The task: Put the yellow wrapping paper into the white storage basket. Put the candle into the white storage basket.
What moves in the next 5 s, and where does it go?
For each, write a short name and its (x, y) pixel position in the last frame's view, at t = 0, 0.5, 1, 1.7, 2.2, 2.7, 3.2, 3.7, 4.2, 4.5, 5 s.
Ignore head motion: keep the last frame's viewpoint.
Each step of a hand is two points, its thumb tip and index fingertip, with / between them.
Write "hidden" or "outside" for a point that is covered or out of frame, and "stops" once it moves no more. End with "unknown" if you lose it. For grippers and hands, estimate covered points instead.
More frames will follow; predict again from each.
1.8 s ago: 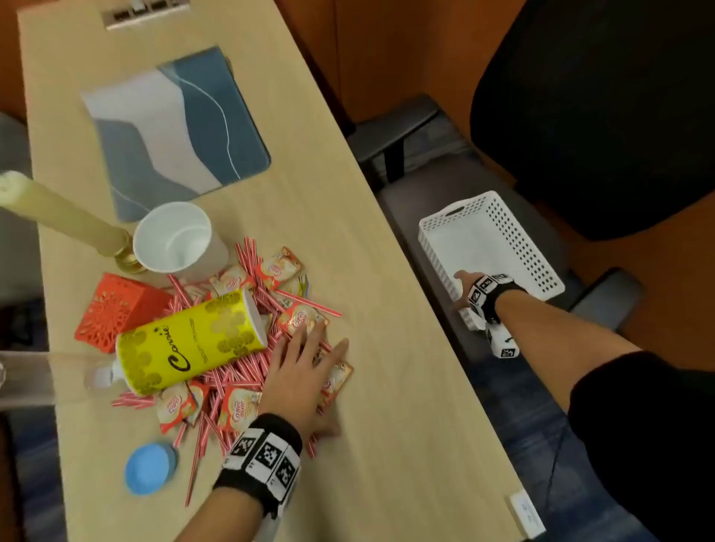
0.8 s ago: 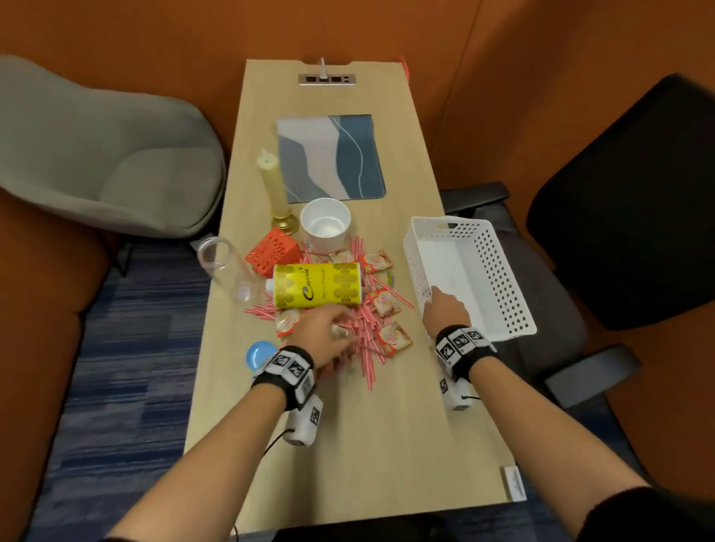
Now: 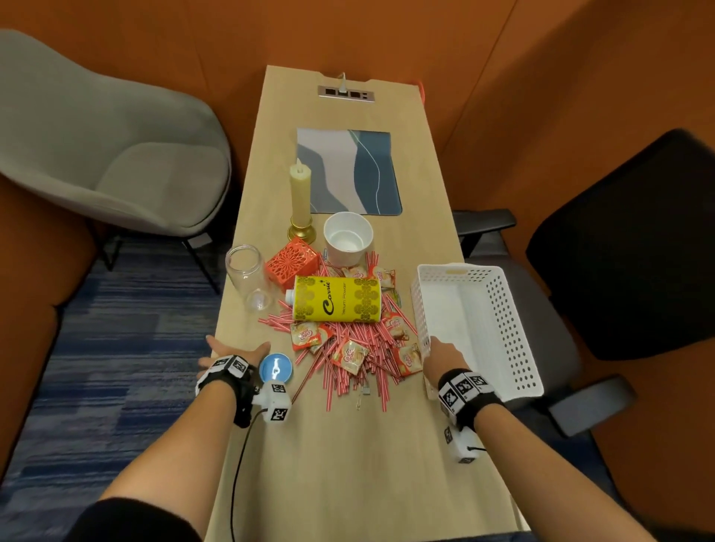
yellow wrapped container: (336, 300) (326, 298) (423, 261) (443, 344) stops
candle on brass holder: (301, 200) (301, 200) (301, 200) (301, 200) (301, 200) (311, 206) (341, 193) (544, 292) (515, 323) (490, 338) (518, 322)
left hand: (271, 344)/(205, 337) (272, 346)/(212, 340) (270, 344)/(229, 327) (274, 348)/(234, 327) (274, 349)/(233, 327) (274, 348)/(233, 327) (275, 347)/(233, 327) (275, 354)/(233, 334) (274, 378)/(238, 352) (272, 376)/(239, 354) (261, 355)/(239, 353)
right hand: (426, 352)/(428, 356) (344, 317)/(338, 281) (405, 280)/(430, 260) (429, 316)/(452, 300) (309, 244)/(310, 198) (313, 214)/(314, 167) (364, 186)/(373, 173) (567, 286)/(577, 263) (541, 314)/(544, 292) (513, 332)/(504, 308) (450, 263)/(455, 243)

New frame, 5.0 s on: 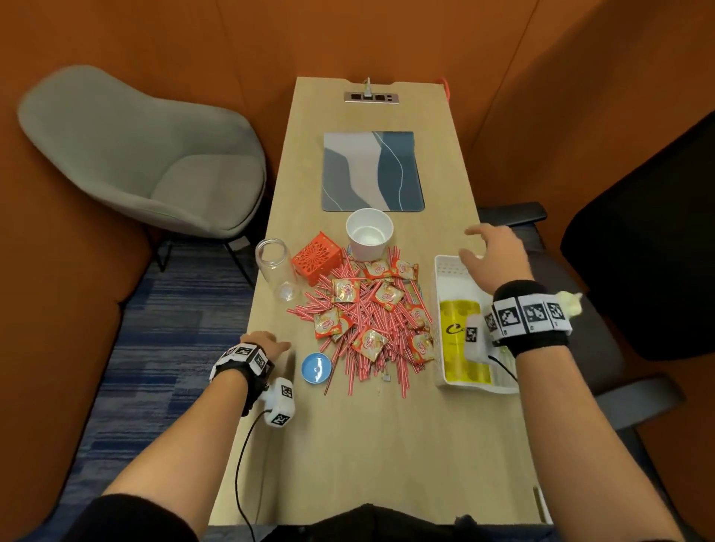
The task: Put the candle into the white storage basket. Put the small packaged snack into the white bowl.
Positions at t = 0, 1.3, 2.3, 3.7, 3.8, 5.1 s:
white bowl: (369, 231) (346, 309) (326, 310) (336, 300) stops
small snack packet: (389, 295) hidden (386, 293) (337, 293) stops
small snack packet: (406, 270) (406, 270) (406, 270) (406, 270) (406, 270) (376, 279)
left hand: (288, 341)/(269, 339) (332, 304)/(333, 299) (312, 295)/(310, 293) (318, 277)/(325, 279) stops
right hand: (462, 251)/(468, 232) (387, 299)/(384, 306) (383, 291)/(392, 295) (402, 272)/(400, 257) (403, 273)/(403, 258) (363, 275)/(369, 254)

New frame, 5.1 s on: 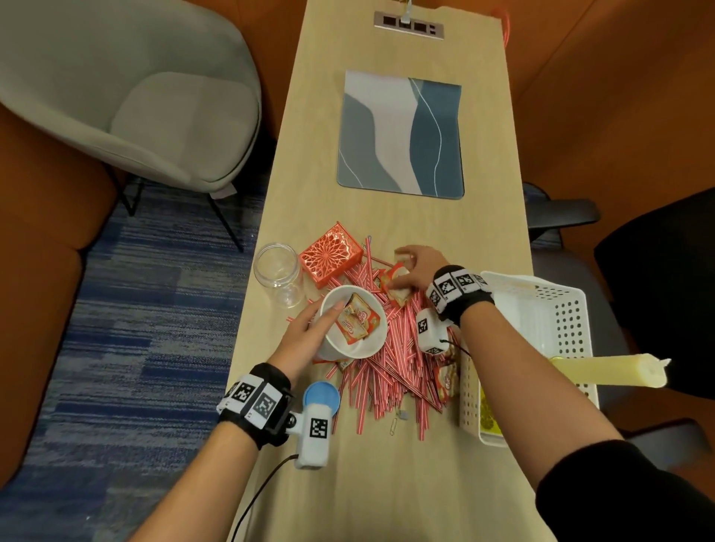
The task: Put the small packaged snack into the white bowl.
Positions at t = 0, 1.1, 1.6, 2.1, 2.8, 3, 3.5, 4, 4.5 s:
white bowl: (352, 323) (358, 332) (344, 384) (290, 423) (264, 385) (254, 383) (239, 380) (247, 373) (268, 371)
small snack packet: (397, 282) (361, 324) hidden hidden hidden hidden hidden hidden hidden
small snack packet: hidden hidden hidden (340, 355) (333, 327) (334, 324) (301, 362) (305, 377) (326, 372)
small snack packet: hidden hidden hidden hidden (326, 363) (326, 363) (306, 372) (309, 376) (328, 374)
left hand: (340, 302)/(345, 300) (347, 311)/(354, 313) (337, 358)/(340, 348) (293, 395)/(292, 382) (244, 364)/(253, 369) (235, 362)/(245, 365) (218, 361)/(228, 363) (229, 356)/(237, 357) (254, 354)/(260, 353)
right hand: (387, 286)/(395, 255) (419, 296)/(441, 278) (341, 388)/(352, 365) (295, 408)/(296, 392) (341, 330)/(351, 296) (341, 322)/(357, 327) (306, 378)/(312, 349) (311, 373)/(319, 361) (328, 372)/(335, 342)

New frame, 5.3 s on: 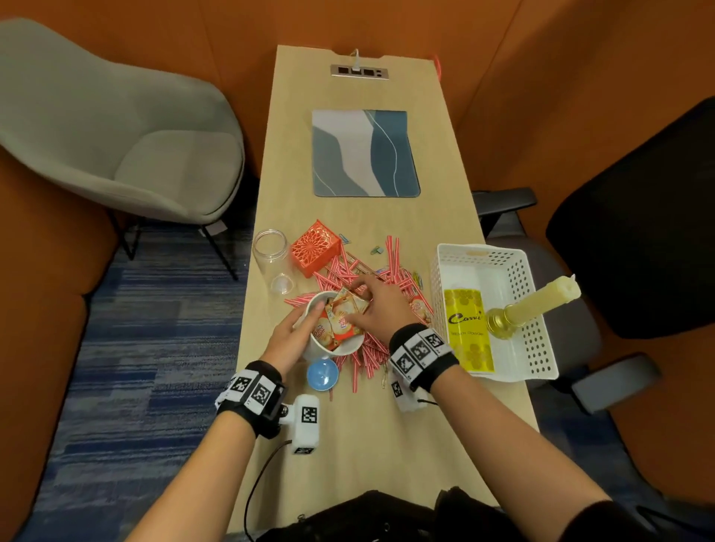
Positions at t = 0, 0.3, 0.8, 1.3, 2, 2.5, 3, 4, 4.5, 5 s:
white bowl: (333, 324) (339, 321) (332, 309) (334, 304) (326, 316) (328, 320) (329, 331) (340, 349) (365, 341) (419, 329)
small snack packet: (344, 313) (339, 329) (331, 313) (330, 308) (324, 320) (324, 324) (327, 335) hidden hidden hidden
small snack packet: (422, 340) (422, 340) (422, 340) (422, 340) (422, 340) (419, 348) (396, 349) (344, 350) (363, 343) (418, 326)
left hand: (323, 302)/(326, 302) (333, 300)/(335, 298) (316, 289)/(325, 295) (320, 285)/(328, 291) (315, 297)/(322, 301) (317, 298)/(323, 305) (318, 307)/(323, 314) (327, 321)/(337, 328) (355, 316)/(361, 323) (408, 290)/(422, 306)
right hand: (347, 316)/(349, 289) (341, 324)/(331, 306) (370, 283)/(366, 284) (418, 296)/(410, 288) (414, 315)/(407, 303) (411, 327)/(417, 318) (418, 342)/(418, 337) (337, 343)/(346, 338) (362, 343)/(382, 328) (401, 348)/(417, 283)

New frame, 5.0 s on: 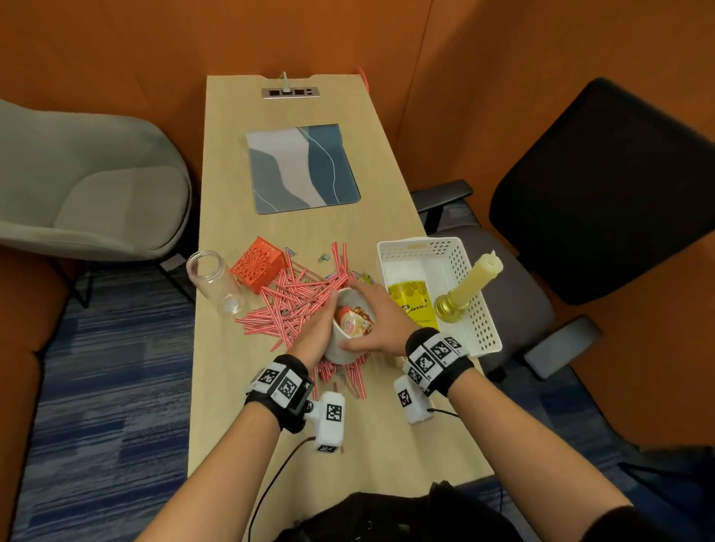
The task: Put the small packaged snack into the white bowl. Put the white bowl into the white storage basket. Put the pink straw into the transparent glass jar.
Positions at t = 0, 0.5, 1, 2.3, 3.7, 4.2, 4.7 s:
white bowl: (351, 322) (423, 233) (430, 245) (435, 257) stops
transparent glass jar: (217, 283) (217, 283) (217, 283) (214, 280) (300, 312) (290, 306) (258, 309)
small snack packet: (354, 321) (423, 239) hidden (431, 260) stops
bunch of pink straws: hidden hidden hidden (341, 300) (325, 240) (291, 309) (257, 311)
left hand: (338, 287)/(358, 301) (266, 341)/(223, 340) (276, 343)/(212, 333) (240, 281)/(209, 265) (329, 327)/(306, 285) (314, 321)/(286, 281) (284, 319)/(257, 285)
right hand: (342, 344)/(352, 281) (407, 255)/(437, 215) (412, 267)/(445, 236) (328, 313)/(351, 310) (312, 231)/(305, 251) (322, 253)/(307, 259) (318, 324)/(346, 321)

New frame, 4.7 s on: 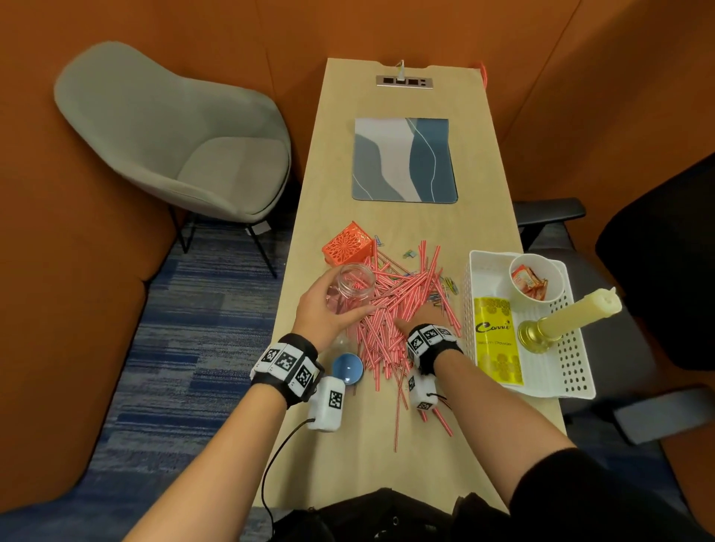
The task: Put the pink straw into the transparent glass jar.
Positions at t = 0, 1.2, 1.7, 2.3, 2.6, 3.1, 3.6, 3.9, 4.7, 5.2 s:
transparent glass jar: (351, 293) (386, 300) (402, 302) (402, 304) (408, 310) (410, 301) (408, 303) (409, 298) (390, 293) (378, 293)
bunch of pink straws: (411, 304) (451, 223) (448, 240) (457, 232) (474, 231) (461, 242) (415, 296) (415, 293) (391, 293) (378, 293)
left hand: (374, 309)/(353, 269) (400, 325)/(384, 280) (424, 323)/(396, 279) (425, 327)/(395, 285) (423, 331)/(402, 290) (432, 323)/(406, 279) (431, 324)/(408, 280) (431, 320)/(405, 274) (411, 319)/(392, 272) (395, 312)/(376, 270)
right hand: (394, 319)/(422, 323) (447, 220)/(439, 222) (442, 244)/(432, 249) (453, 237)/(447, 240) (462, 227)/(457, 232) (447, 235)/(443, 259) (428, 246)/(420, 270) (446, 246)/(427, 262) (402, 283)/(405, 281) (416, 304)/(432, 315)

